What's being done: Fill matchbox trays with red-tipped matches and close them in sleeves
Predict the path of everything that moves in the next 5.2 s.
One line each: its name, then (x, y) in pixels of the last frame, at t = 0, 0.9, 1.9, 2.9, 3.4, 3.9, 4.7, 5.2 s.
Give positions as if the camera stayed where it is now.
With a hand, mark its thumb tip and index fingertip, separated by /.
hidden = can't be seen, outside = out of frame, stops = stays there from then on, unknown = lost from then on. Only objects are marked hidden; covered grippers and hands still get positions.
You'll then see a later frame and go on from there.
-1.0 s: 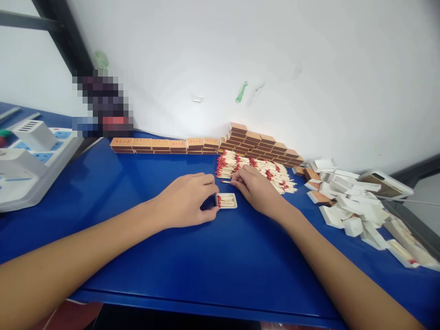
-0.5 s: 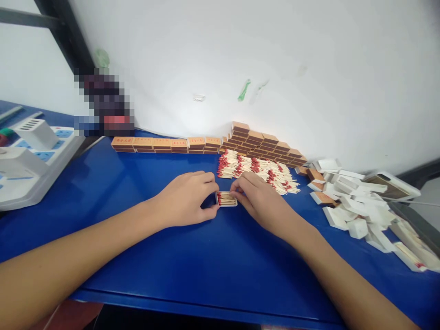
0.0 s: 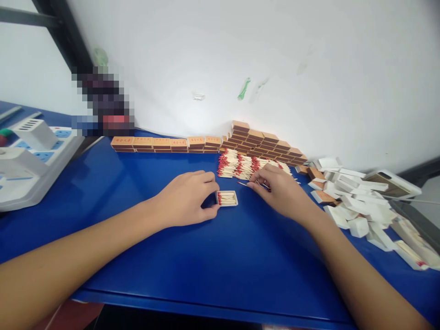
white matchbox tray: (227, 198) (227, 198) (226, 199) (226, 199) (225, 198) (226, 187) (226, 180) (228, 181)
orange matchbox sleeve: (283, 145) (283, 145) (283, 145) (283, 145) (300, 144) (294, 139) (247, 176) (248, 177)
red-tipped match: (243, 184) (242, 181) (226, 196) hidden hidden hidden hidden hidden
left hand: (216, 204)/(216, 197) (217, 204)/(217, 199) (217, 204)/(216, 198) (217, 206)/(219, 193) (219, 203)/(218, 194) (220, 193)/(218, 184) (222, 188)/(220, 178) (224, 190)/(222, 177)
right hand: (250, 183)/(252, 185) (248, 180)/(249, 183) (232, 197)/(230, 200) (264, 175)/(265, 181) (293, 143)/(297, 152) (297, 139)/(300, 151) (253, 175)/(250, 187) (255, 174)/(241, 167)

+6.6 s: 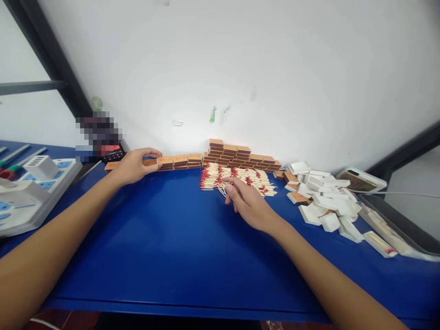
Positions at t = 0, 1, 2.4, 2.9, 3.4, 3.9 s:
orange matchbox sleeve: (150, 162) (167, 156) hidden hidden hidden hidden
left hand: (167, 165)/(162, 158) (179, 164)/(176, 153) (181, 169)/(182, 156) (185, 169)/(184, 155) (197, 162)/(194, 156) (195, 163)/(193, 156)
right hand: (226, 186)/(221, 182) (223, 189)/(220, 191) (223, 191)/(228, 201) stops

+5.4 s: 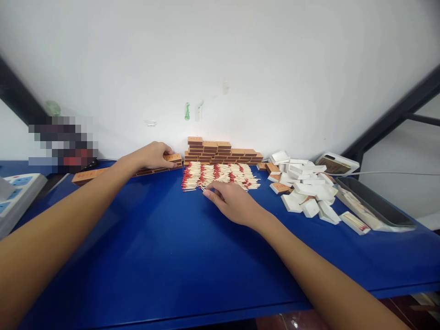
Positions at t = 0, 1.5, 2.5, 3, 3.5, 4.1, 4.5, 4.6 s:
left hand: (178, 167)/(168, 163) (165, 173)/(166, 157) (155, 175)/(158, 156) (147, 175)/(154, 157) (150, 175)/(155, 156) (143, 178)/(150, 157) (144, 178)/(149, 157) unknown

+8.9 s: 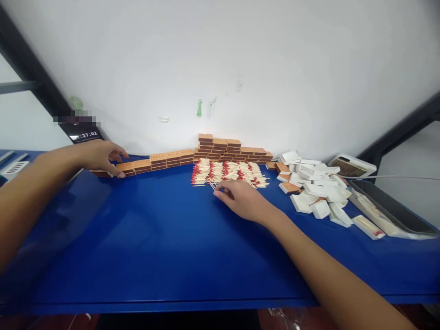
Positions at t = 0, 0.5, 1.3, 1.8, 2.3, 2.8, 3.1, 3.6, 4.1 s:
white matchbox tray: hidden hidden hidden hidden hidden hidden (314, 172) (198, 206) (196, 215)
left hand: (125, 175)/(126, 158) (105, 176)/(116, 166) (118, 177)/(122, 163) (152, 163)/(149, 157) (168, 190)/(171, 191) (173, 197)/(173, 200) (172, 196)/(175, 199) (186, 219)/(188, 199) (189, 226)/(192, 211)
right hand: (217, 193)/(216, 196) (217, 193)/(217, 196) (217, 194)/(217, 196) (218, 192)/(217, 195) (231, 177)/(230, 182) (295, 159)/(296, 163) (305, 168)/(314, 174) (201, 210)/(203, 212) (210, 205)/(216, 205)

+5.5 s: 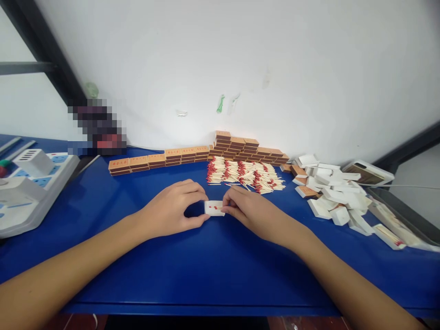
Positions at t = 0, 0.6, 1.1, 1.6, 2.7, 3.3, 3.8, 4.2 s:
red-tipped match: hidden (231, 185) (231, 185) (231, 185) (228, 191) (215, 208) (216, 210) (213, 211)
right hand: (224, 207)/(227, 210) (221, 213)/(223, 215) (219, 213)/(221, 217) (219, 212)/(216, 214) (235, 190)/(235, 193) (220, 206)/(222, 209) (221, 206)/(222, 209) (219, 209)/(219, 212)

